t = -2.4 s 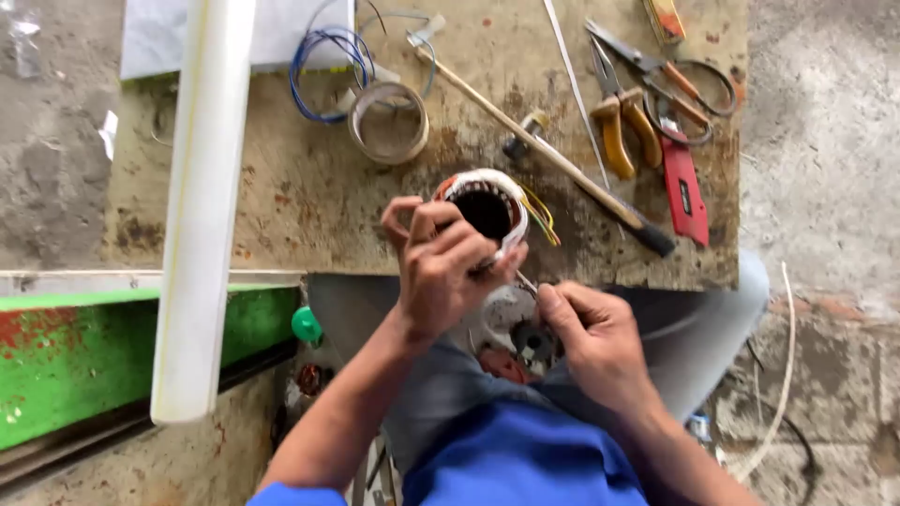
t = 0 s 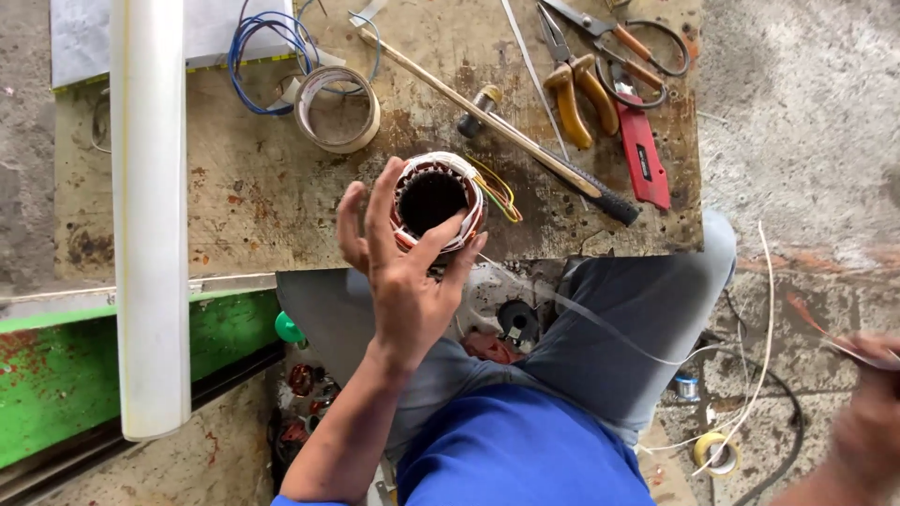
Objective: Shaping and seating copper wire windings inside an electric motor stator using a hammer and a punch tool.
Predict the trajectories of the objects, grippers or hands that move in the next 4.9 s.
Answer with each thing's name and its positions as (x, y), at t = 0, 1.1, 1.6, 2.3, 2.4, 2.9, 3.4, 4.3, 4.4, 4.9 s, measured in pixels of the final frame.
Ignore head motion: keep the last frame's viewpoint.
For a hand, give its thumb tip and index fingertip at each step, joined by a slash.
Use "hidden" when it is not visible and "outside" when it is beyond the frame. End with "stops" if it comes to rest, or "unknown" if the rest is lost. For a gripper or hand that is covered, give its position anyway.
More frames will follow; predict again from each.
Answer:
motor stator with copper windings: (436, 205) (429, 202) (432, 204) (431, 208) (415, 207) (425, 210) stops
white lacing string: (605, 326) (549, 222) (543, 233) (447, 237) (440, 247) (466, 242) (443, 304) (587, 342) (586, 322) (606, 351)
left hand: (480, 234)/(463, 216) (464, 247)/(461, 228) (432, 216)/(455, 225) (424, 191)/(410, 184) (424, 217)/(420, 206) (392, 272)/(383, 227) (385, 275)/(385, 229) (588, 346)/(618, 307) (579, 308)/(616, 302) (592, 393)/(592, 316)
right hand: (863, 334)/(856, 345) (529, 215)/(529, 187) (527, 233)/(529, 203) (469, 237)/(465, 184) (442, 239)/(435, 176) (477, 262)/(476, 261) (465, 354)/(466, 284) unknown

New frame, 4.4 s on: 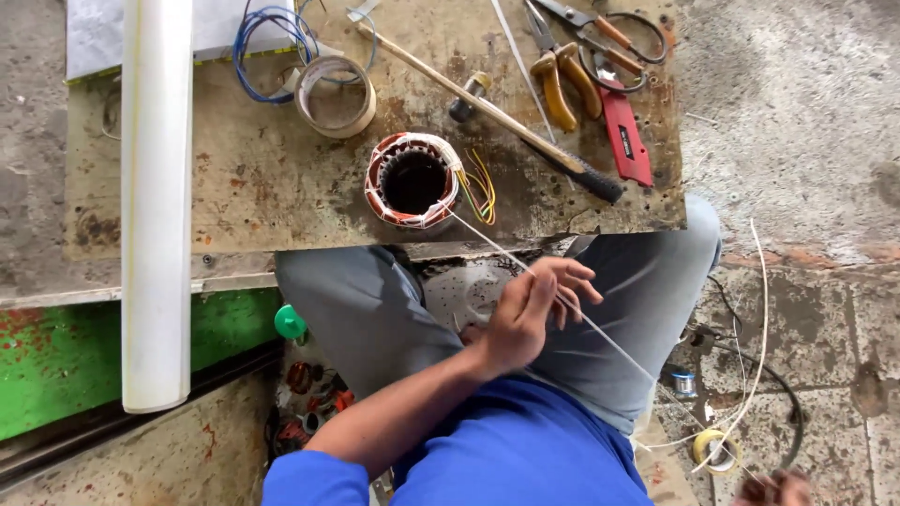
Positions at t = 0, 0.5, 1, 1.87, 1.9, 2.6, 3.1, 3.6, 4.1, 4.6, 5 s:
white lacing string: (570, 306) (581, 322) (443, 243) (418, 167) (421, 169) (424, 209) (433, 227) (560, 289) (545, 302) (456, 241) (459, 224)
left hand: (552, 275)/(588, 272) (560, 348)/(558, 273) (466, 281)/(411, 241) (428, 209)/(342, 115) (428, 211)/(341, 112) (430, 230)/(447, 235) (448, 265)/(435, 243) (442, 230)/(426, 192) (447, 226)/(428, 186) (436, 220)/(440, 193) (441, 219)/(437, 206)
right hand: (788, 467)/(780, 457) (647, 298)/(648, 293) (507, 224)/(514, 219) (419, 139)/(410, 154) (417, 144)/(406, 151) (426, 190)/(391, 163) (452, 245)/(427, 250) (776, 360)/(794, 366) (697, 406)/(701, 419) (475, 288)/(466, 257) (504, 231)/(480, 242)

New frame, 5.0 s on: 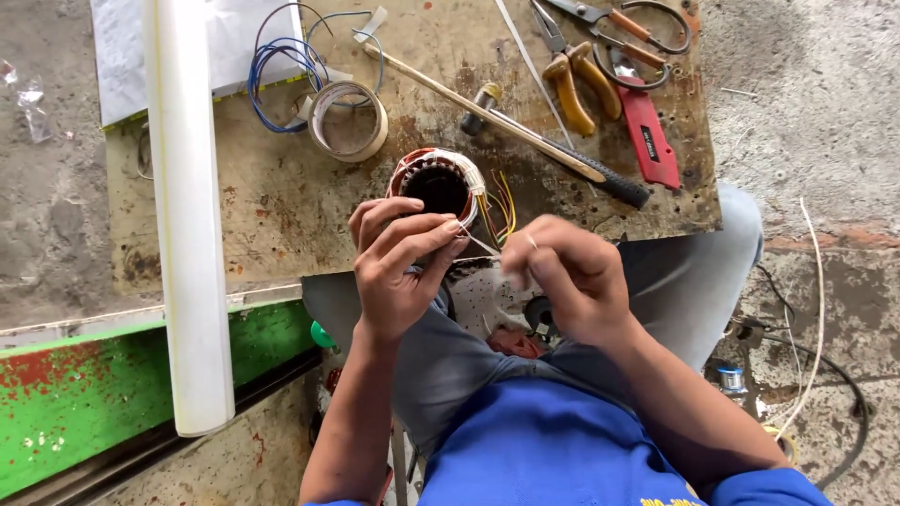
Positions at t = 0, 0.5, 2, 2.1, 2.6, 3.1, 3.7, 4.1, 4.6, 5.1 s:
motor stator with copper windings: (435, 191) (437, 185) (431, 187) (434, 186) (435, 184) (436, 187) (435, 180) (432, 202) (429, 210) (434, 202)
white lacing string: (484, 245) (474, 235) (467, 231) (475, 236) (473, 232) (483, 244) (484, 244) (564, 271) (604, 352) (621, 319)
left hand: (465, 237)/(460, 226) (470, 237)/(462, 221) (464, 230)/(452, 228) (464, 229)/(454, 229) (464, 222)/(456, 226) (474, 225)/(455, 214) (479, 215)/(462, 213) (480, 234)/(457, 233) (463, 241)/(483, 216) (475, 236)/(477, 192)
right hand: (531, 253)/(507, 263) (486, 248)/(489, 254) (485, 242)/(492, 282) (489, 249)/(506, 296) (492, 239)/(520, 286) (493, 253)/(521, 298) (496, 247)/(520, 288) (658, 338)/(625, 308) (804, 461)/(802, 454) (819, 430)/(829, 422)

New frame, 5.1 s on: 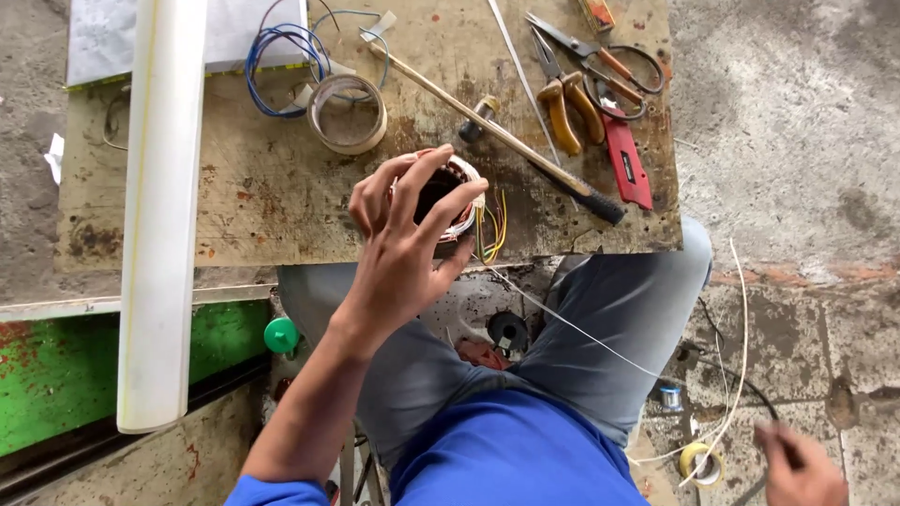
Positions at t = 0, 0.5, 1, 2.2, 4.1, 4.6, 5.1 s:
white lacing string: (584, 335) (493, 273) (470, 258) (457, 245) hidden hidden (647, 241)
left hand: (469, 235)/(480, 191) (477, 236)/(437, 179) (435, 248)/(443, 211) (450, 188)/(436, 187) (503, 272)/(487, 248) (486, 269)/(498, 263) (484, 268)/(461, 249)
right hand: (753, 437)/(760, 430) (514, 272)/(507, 267) (503, 262)/(496, 244) (482, 264)/(466, 248) unknown

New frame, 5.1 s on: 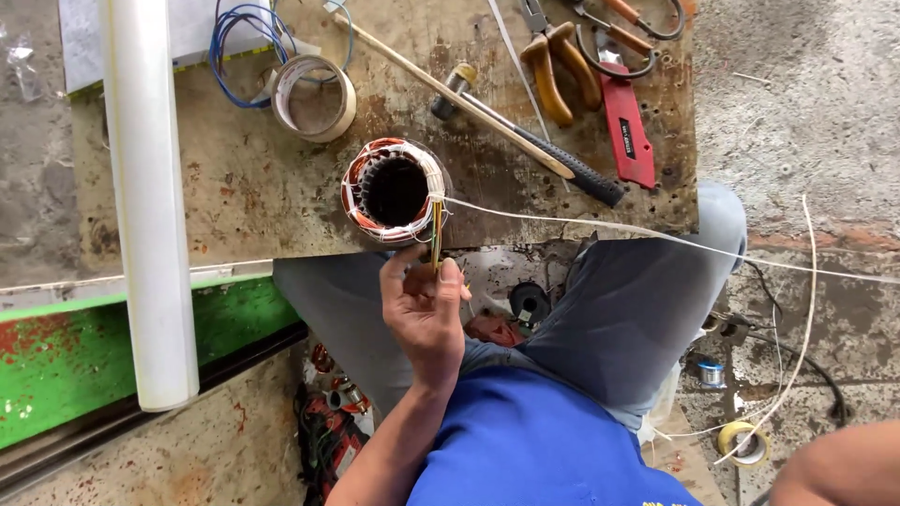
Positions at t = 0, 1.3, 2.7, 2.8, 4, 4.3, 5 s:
motor stator with copper windings: (394, 193) (388, 200) (378, 201) stops
white lacing string: (647, 232) (450, 218) (450, 208) (453, 208) (443, 216) (440, 212) (597, 296)
left hand: (449, 269)/(424, 249) (443, 258)/(444, 250) (427, 258)/(445, 263) (428, 256)/(445, 262) (431, 259)/(432, 253) (430, 260)/(432, 255) (428, 267)/(438, 274)
right hand: (799, 262)/(809, 235) (454, 258)/(430, 259) (453, 235)/(444, 234) (453, 240)/(442, 237) (438, 259)/(427, 241) (451, 247)/(439, 246) (790, 360)/(776, 358)

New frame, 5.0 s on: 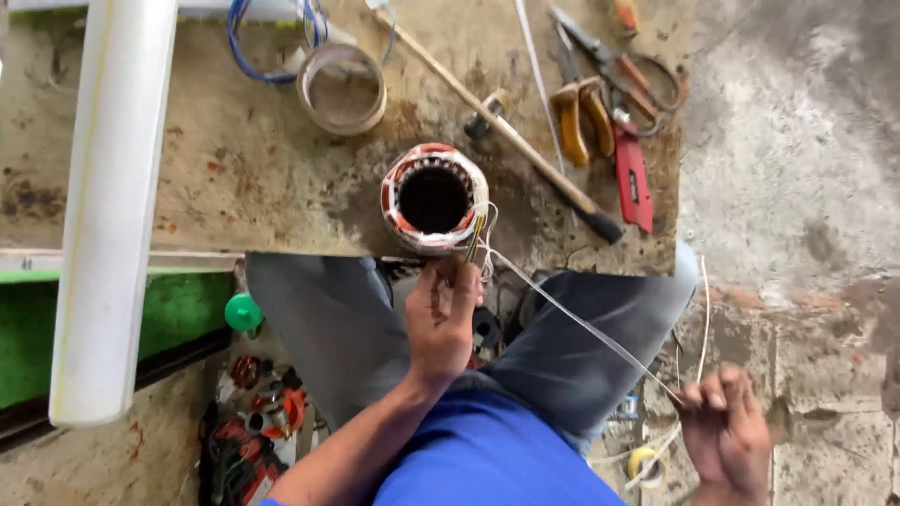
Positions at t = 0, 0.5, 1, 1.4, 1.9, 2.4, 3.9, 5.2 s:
motor stator with copper windings: (433, 198) (439, 200) (441, 201) (441, 199) (446, 200) (449, 200) (450, 192) (458, 187)
white lacing string: (577, 320) (554, 320) (492, 229) (496, 228) (501, 221) (521, 221) (515, 211) (489, 236)
left hand: (470, 273)/(476, 282) (479, 299)/(453, 286) (480, 284)/(470, 266) (495, 299)/(471, 257) (464, 278)/(479, 249) (496, 265)/(492, 206) (490, 240)/(506, 230) (495, 242)/(485, 239)
right hand: (739, 386)/(729, 384) (721, 332)/(736, 322) (494, 241)/(496, 226) (497, 228)/(497, 225) (506, 217)/(509, 221) (506, 214)/(504, 212) (507, 216)/(510, 203) (498, 240)/(502, 250)

